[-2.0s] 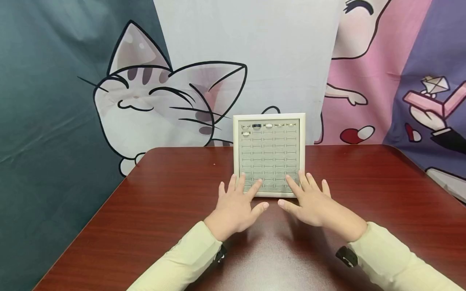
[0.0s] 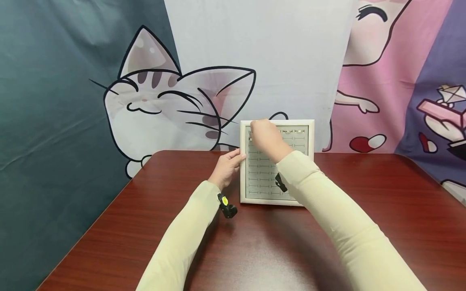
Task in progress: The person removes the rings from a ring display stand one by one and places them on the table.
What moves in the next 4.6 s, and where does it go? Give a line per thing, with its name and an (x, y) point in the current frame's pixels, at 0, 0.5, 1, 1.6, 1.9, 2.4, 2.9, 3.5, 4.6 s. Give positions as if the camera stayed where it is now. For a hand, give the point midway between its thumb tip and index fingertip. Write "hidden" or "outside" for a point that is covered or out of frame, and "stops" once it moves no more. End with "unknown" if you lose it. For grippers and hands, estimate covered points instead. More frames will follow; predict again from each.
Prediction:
thin silver ring: (271, 142) (292, 152) (312, 162) (340, 191) (343, 196) (344, 203) stops
right hand: (253, 132) (260, 138) (318, 163) (346, 194) (349, 201) (349, 210) (348, 209) (303, 142) (270, 136)

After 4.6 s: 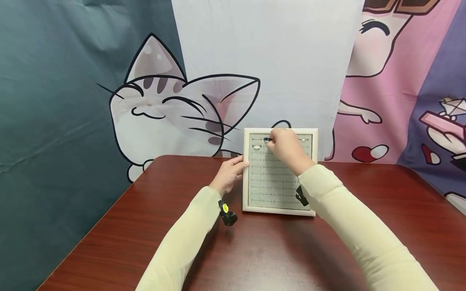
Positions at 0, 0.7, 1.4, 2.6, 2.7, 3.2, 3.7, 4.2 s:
black ring: (267, 139) (272, 139) (320, 155) (361, 207) (360, 208) (362, 215) (360, 216) (358, 215)
right hand: (274, 142) (278, 142) (326, 160) (365, 216) (365, 218) (369, 224) (368, 224) (363, 210)

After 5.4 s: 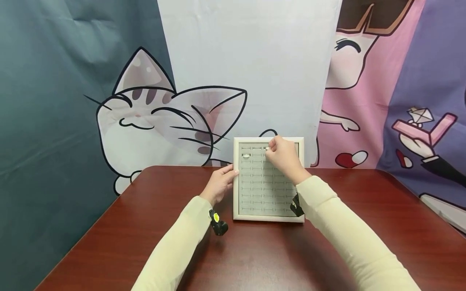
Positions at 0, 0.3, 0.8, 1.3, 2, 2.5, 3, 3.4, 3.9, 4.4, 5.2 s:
wide pale silver ring: (267, 149) (268, 148) (267, 148) (269, 149) (276, 153) (300, 172) (317, 187) (327, 205) (338, 216) (339, 227) (338, 227)
right hand: (271, 149) (271, 149) (271, 151) (271, 151) (281, 157) (305, 176) (322, 193) (332, 210) (344, 223) (345, 234) (344, 235)

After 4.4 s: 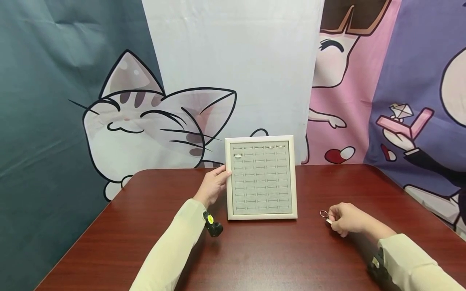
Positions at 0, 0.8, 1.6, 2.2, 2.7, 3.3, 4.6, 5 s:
right hand: (335, 228) (334, 228) (335, 228) (317, 181) (296, 154) (274, 150) (273, 152) (276, 154)

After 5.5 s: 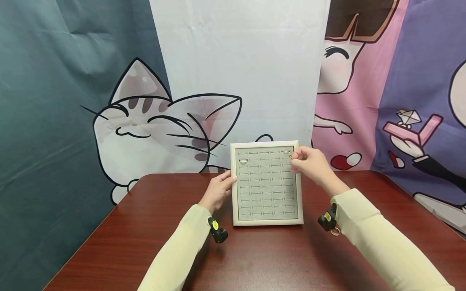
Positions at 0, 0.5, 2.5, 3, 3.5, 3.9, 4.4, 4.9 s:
thin metal ring: (290, 158) (310, 169) hidden (349, 229) stops
right hand: (294, 163) (314, 176) unknown

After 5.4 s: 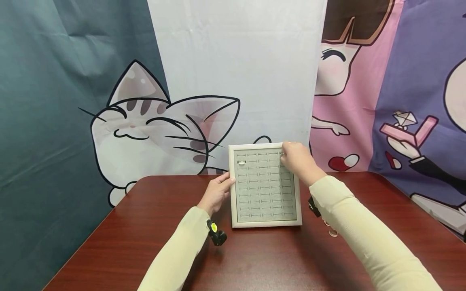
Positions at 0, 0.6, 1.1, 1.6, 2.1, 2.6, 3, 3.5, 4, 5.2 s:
thin shiny ring: (282, 154) (289, 162) (294, 168) (319, 193) (337, 218) (340, 239) (339, 240) (339, 240) (337, 243) hidden
right hand: (286, 156) (289, 162) (297, 174) (321, 198) (340, 224) (345, 245) (346, 248) (345, 248) (344, 247) (271, 181)

